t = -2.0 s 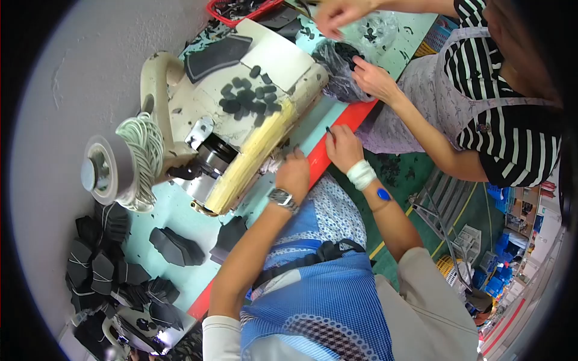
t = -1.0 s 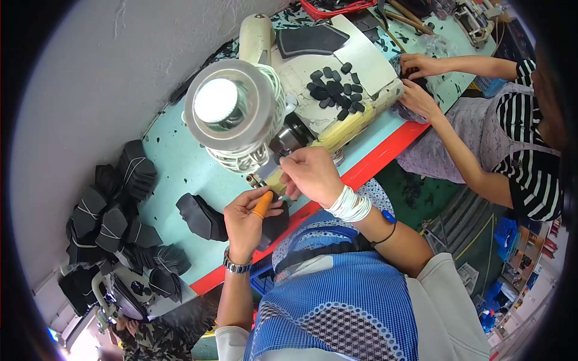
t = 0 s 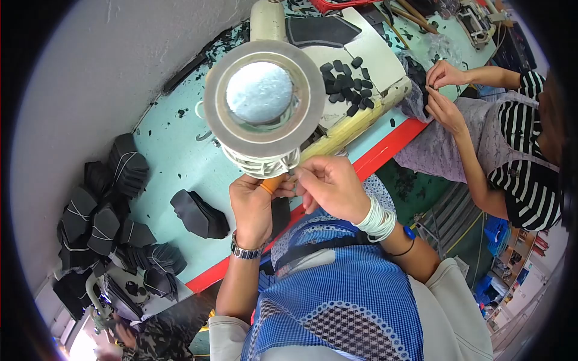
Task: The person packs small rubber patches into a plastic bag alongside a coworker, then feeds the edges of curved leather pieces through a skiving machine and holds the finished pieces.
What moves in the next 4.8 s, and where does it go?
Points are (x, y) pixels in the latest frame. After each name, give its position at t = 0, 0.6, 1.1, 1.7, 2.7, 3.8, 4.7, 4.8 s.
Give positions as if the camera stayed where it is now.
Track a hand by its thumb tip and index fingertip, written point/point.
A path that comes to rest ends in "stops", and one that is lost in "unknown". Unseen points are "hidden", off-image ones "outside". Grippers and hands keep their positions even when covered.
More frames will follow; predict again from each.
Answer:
small black rubber patch: (393, 122) (393, 122) (393, 122) (405, 130) (327, 179) hidden hidden hidden
small black rubber patch: hidden hidden (377, 145) hidden hidden hidden (303, 180) (299, 182)
left hand: (276, 170)/(283, 165) (263, 179)/(269, 174) (358, 194)/(353, 184) (376, 152)/(375, 145) (291, 182)/(302, 170) (276, 172)/(282, 166) (292, 186)/(293, 181) (289, 188)/(293, 187)
right hand: (297, 171)/(298, 183) (345, 94)/(339, 112) (384, 165)/(381, 165) (392, 128)/(394, 125) (322, 177)/(319, 183) (299, 168)/(300, 182) (308, 176)/(305, 174) (308, 176)/(303, 170)

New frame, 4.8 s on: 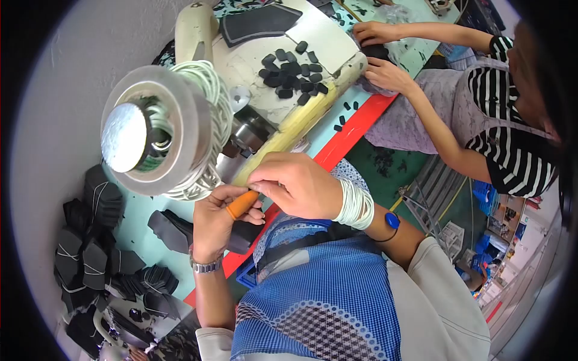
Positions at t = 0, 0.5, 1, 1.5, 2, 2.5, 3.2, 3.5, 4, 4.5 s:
small black rubber patch: (252, 189) (245, 170) hidden hidden hidden hidden hidden hidden hidden hidden
small black rubber patch: hidden hidden hidden (356, 108) (338, 106) (345, 148) hidden hidden hidden hidden
left hand: (248, 194)/(253, 191) (232, 182)/(245, 175) (241, 211)/(250, 205) (343, 133)/(337, 119) (339, 126)/(336, 121) (342, 151)/(343, 145) (325, 139)/(335, 143) (318, 145)/(327, 152) (330, 136)/(337, 142) (333, 117)/(345, 123)
right hand: (262, 180)/(256, 174) (255, 172)/(258, 187) (311, 117)/(303, 125) (350, 111)/(357, 103) (342, 108)/(344, 106) (348, 151)/(348, 148) (336, 146)/(336, 143) (344, 128)/(343, 125) (346, 108)/(349, 107) (344, 140)/(346, 132)

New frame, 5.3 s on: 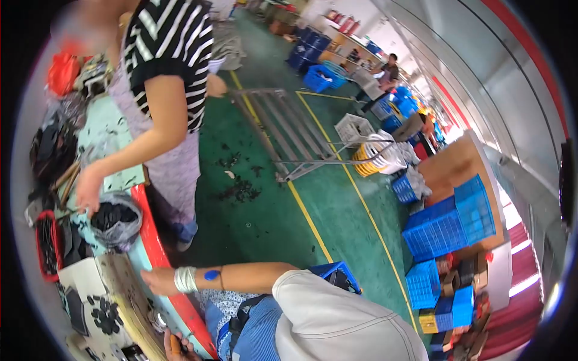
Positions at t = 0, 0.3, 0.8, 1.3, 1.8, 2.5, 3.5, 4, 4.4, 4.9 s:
left hand: (173, 337)/(167, 327) (167, 355)/(165, 344) outside outside outside outside outside outside outside outside
right hand: (153, 285)/(151, 280) (172, 342)/(163, 340) outside (121, 347)/(130, 350) outside outside (116, 340)/(125, 344) outside outside outside

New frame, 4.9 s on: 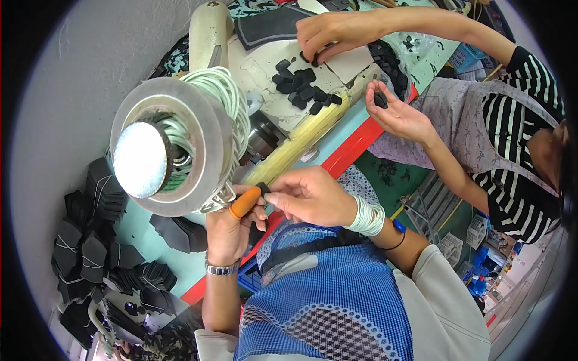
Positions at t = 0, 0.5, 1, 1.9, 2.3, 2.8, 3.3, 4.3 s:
left hand: (250, 193)/(255, 188) (219, 206)/(228, 188) (246, 203)/(260, 204) (217, 209)/(224, 189) (236, 196)/(252, 196) (240, 195)/(253, 189) (224, 211)/(227, 201) (258, 224)/(260, 224)
right hand: (273, 201)/(276, 204) (259, 166)/(262, 171) (263, 203)/(256, 202) (264, 160)/(260, 172) (262, 197)/(252, 194) (273, 197)/(277, 190) (260, 161)/(259, 173) (270, 218)/(275, 220)

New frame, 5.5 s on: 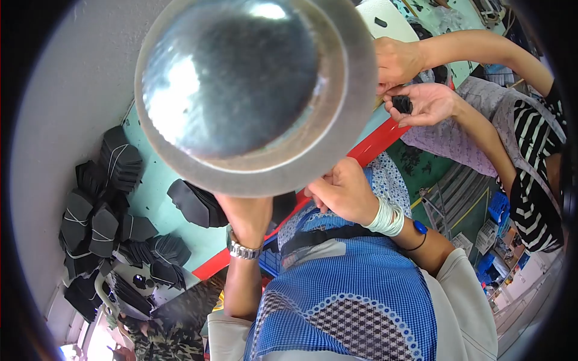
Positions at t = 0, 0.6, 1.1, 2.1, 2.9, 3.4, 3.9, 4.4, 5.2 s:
stack of curved black leather pieces: (282, 208) (282, 208) (282, 208) (294, 204) (278, 198) stops
left hand: (269, 161)/(259, 156) (288, 169)/(291, 164) (257, 177)/(265, 174) (296, 211)/(277, 220) (264, 214)/(243, 214) (404, 187)/(398, 173) (312, 208)/(293, 194) (285, 217)/(248, 204) (443, 124)/(434, 106)
right hand: (305, 179)/(305, 183) (314, 191)/(310, 172) (294, 144)/(287, 161) (387, 137)/(384, 139) (413, 63)/(407, 49) (434, 98)/(434, 95) (419, 111)/(414, 112) (437, 100)/(455, 94) (454, 55)/(449, 45)

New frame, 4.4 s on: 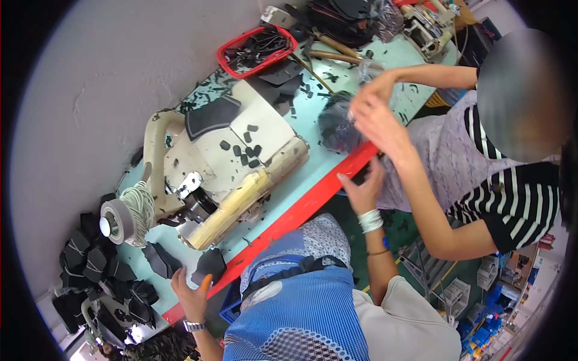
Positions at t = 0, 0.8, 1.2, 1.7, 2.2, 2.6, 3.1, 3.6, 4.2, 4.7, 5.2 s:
stack of curved black leather pieces: (209, 268) (209, 268) (209, 268) (209, 268) (209, 268) (209, 268) (209, 268) (209, 268) (209, 268) (210, 268) (214, 280)
clear plastic bag of black patches: (341, 124) (342, 134) (330, 134) (338, 146) (336, 137) stops
left hand: (209, 280)/(183, 267) (338, 200)/(331, 184) (334, 204)/(324, 189) (330, 149)/(322, 147) (318, 79)/(317, 80) (314, 78)/(316, 78) (319, 82)/(318, 82) (341, 222)/(332, 220) (224, 273)/(216, 270) (213, 276)/(200, 261) (220, 295)/(202, 279)
right hand: (348, 173)/(369, 160) (359, 119)/(349, 111) (361, 129)/(357, 130) (357, 157)/(362, 134) (356, 214)/(358, 206) (357, 213)/(356, 209) (354, 211)/(352, 208) (342, 204)/(340, 203) (325, 212)/(324, 211) (298, 239)/(300, 236) (236, 279)/(233, 259)

